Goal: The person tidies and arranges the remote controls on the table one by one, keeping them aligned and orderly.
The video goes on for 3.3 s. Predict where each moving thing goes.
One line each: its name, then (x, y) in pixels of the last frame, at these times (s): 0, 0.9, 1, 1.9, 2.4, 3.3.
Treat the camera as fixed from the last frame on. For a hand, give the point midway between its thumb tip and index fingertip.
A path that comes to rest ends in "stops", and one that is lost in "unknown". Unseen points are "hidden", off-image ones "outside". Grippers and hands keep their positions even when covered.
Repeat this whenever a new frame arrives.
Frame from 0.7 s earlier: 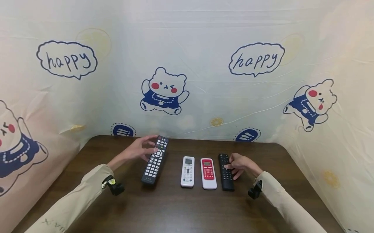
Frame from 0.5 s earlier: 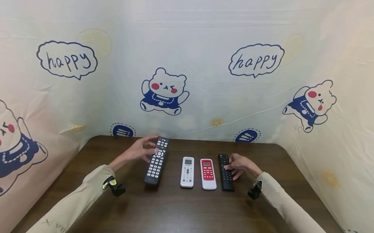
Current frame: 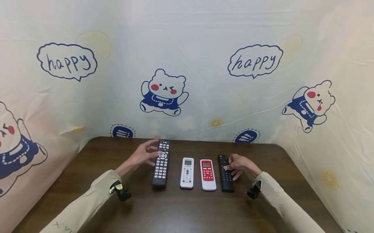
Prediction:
large black remote with white buttons: (161, 164) (167, 171) stops
left hand: (154, 146) (159, 154) (159, 155) (160, 159) (161, 160) (154, 149)
right hand: (222, 166) (222, 166) (222, 166) (222, 166) (222, 166) (227, 150)

